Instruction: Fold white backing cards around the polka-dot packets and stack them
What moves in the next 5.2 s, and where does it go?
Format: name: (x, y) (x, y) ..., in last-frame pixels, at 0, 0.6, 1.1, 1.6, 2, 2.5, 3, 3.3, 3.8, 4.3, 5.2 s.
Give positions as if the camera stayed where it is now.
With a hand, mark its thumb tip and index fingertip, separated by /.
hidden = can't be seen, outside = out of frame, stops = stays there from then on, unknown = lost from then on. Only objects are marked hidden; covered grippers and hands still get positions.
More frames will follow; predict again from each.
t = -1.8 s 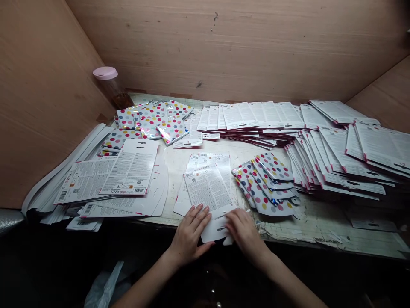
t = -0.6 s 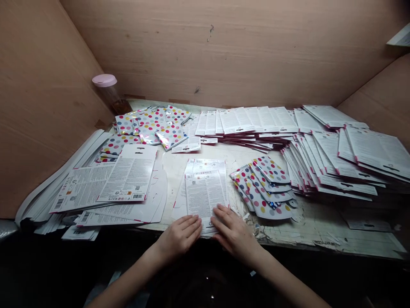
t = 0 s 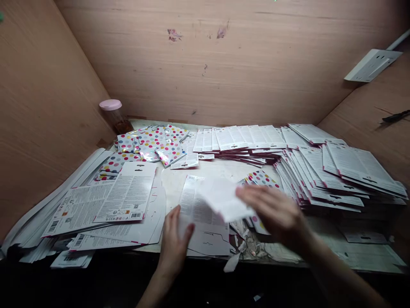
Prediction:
white printed backing card: (224, 198) (250, 135) stops
white printed backing card: (208, 221) (209, 204) (208, 204) (206, 230) (195, 228) (201, 218) (212, 225) (214, 210) (211, 213) stops
polka-dot foil packet: (264, 180) (264, 180) (264, 180) (264, 180) (262, 186) (225, 243) hidden hidden hidden hidden hidden
left hand: (191, 225)/(181, 205) (195, 214)/(186, 215) (208, 236)/(194, 220) (164, 236)/(201, 200) (156, 218)/(191, 193) (182, 230)/(196, 196) (191, 226)/(216, 210) (202, 221)/(187, 201) (215, 253)/(213, 226) (218, 263)/(214, 226) (215, 265)/(210, 240)
right hand: (250, 197)/(233, 188) (230, 199)/(225, 200) (230, 222)/(224, 220) (245, 231)/(233, 240) (271, 191)/(262, 177) (228, 253)/(213, 232) (207, 257)/(202, 233) (235, 231)/(227, 226) (225, 229)/(222, 231) (225, 233)/(223, 235) (219, 257)/(219, 264)

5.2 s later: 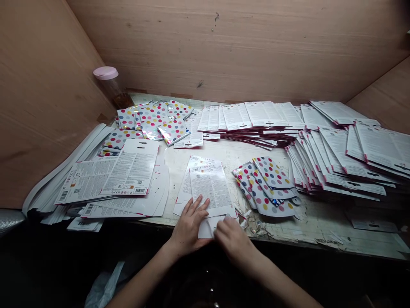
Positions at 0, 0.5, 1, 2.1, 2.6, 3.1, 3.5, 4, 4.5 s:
white printed backing card: (211, 195) (213, 190) (213, 191) (264, 115) stops
white printed backing card: hidden (190, 180) (190, 180) (189, 180) (183, 212) (187, 206) (190, 201) (184, 191) (189, 195)
polka-dot foil packet: (274, 173) (274, 173) (274, 173) (274, 173) (274, 173) (274, 173) (270, 171) (231, 224) (229, 224)
left hand: (214, 239)/(211, 217) (203, 217)/(206, 214) (198, 197)/(202, 212) (209, 209)/(201, 198) (211, 262)/(222, 213) unknown
right hand: (219, 233)/(218, 239) (222, 215)/(216, 215) (229, 210)/(219, 195) (227, 206)/(219, 199) (232, 210)/(221, 204) (261, 207)/(249, 202) (274, 183)/(267, 169) (257, 249)/(236, 230) (248, 241)/(225, 225)

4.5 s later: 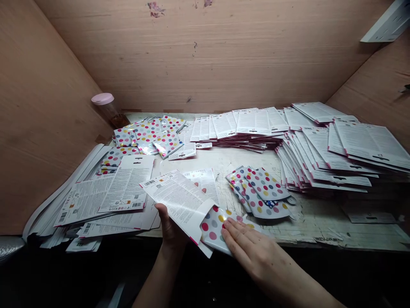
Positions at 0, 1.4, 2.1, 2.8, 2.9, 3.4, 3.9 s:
white printed backing card: (181, 205) (204, 205) (204, 207) (203, 204) (202, 202) (198, 209) (252, 120)
white printed backing card: (204, 181) hidden hidden hidden hidden hidden (201, 196)
left hand: (158, 203)/(190, 183) (211, 245)/(208, 221) (211, 249)/(205, 218) (206, 245)/(206, 235) (201, 236)/(204, 231) (190, 246)/(202, 238) (202, 209)/(183, 195)
right hand: (239, 245)/(215, 230) (221, 216)/(219, 218) (222, 232)/(219, 234) (222, 250)/(218, 247) (222, 232)/(217, 232) (215, 245)/(203, 230) (256, 131)/(252, 126)

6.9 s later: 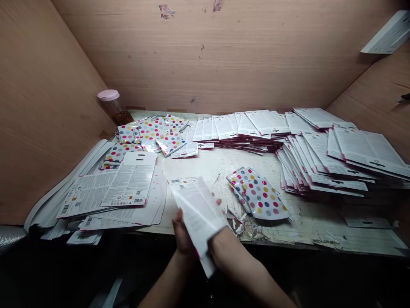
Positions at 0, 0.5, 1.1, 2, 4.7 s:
white printed backing card: (197, 214) (201, 201) (201, 202) (205, 205) (275, 120)
white printed backing card: (130, 180) (130, 180) (130, 180) (130, 180) (139, 183)
left hand: (183, 208)/(204, 195) (204, 233)/(208, 215) (205, 243)/(202, 213) (205, 241)/(202, 216) (144, 176)/(105, 162)
right hand: (206, 257)/(196, 229) (217, 212)/(214, 214) (214, 222)/(212, 227) (212, 249)/(212, 253) (244, 223)/(240, 208)

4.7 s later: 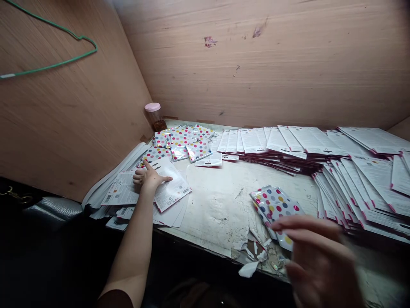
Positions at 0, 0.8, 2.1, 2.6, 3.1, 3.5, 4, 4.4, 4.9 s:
white printed backing card: (167, 184) (222, 251) hidden hidden hidden (224, 210) (217, 203) (223, 215) (234, 215)
polka-dot foil packet: (285, 214) (285, 214) (285, 214) (285, 214) (282, 215) (287, 242) (243, 241) hidden hidden
left hand: (171, 178)/(143, 161) (226, 233)/(235, 215) unknown
right hand: (275, 249)/(271, 231) (250, 232)/(253, 226) unknown

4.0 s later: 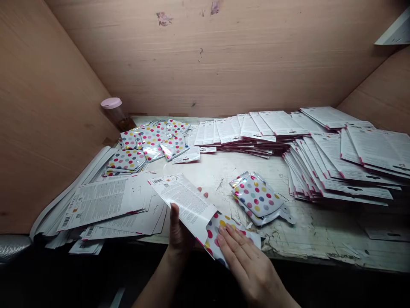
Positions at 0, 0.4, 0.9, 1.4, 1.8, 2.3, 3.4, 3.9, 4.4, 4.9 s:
white printed backing card: (184, 205) (192, 218) (208, 209) (207, 209) (208, 210) (204, 214) (205, 212) (284, 123) (276, 123) (276, 123)
bunch of white backing cards: (104, 199) (104, 199) (104, 199) (104, 199) (104, 199) (104, 199) (104, 199) (104, 205) (132, 202) (183, 200)
left hand: (175, 203)/(197, 189) (179, 217)/(202, 196) (209, 226)/(211, 212) (217, 259)/(216, 225) (217, 258)/(216, 224) (217, 262)/(215, 226) (200, 219)/(201, 229) (107, 198)/(65, 206) (138, 200)/(107, 191) (178, 193)/(164, 180)
right hand: (234, 259)/(217, 237) (212, 248)/(203, 223) (230, 220)/(225, 221) (230, 224)/(228, 228) (230, 225)/(229, 227) (228, 227)/(227, 231) (223, 238)/(216, 217) (289, 118)/(285, 123) (198, 211)/(191, 194) (194, 224)/(192, 207)

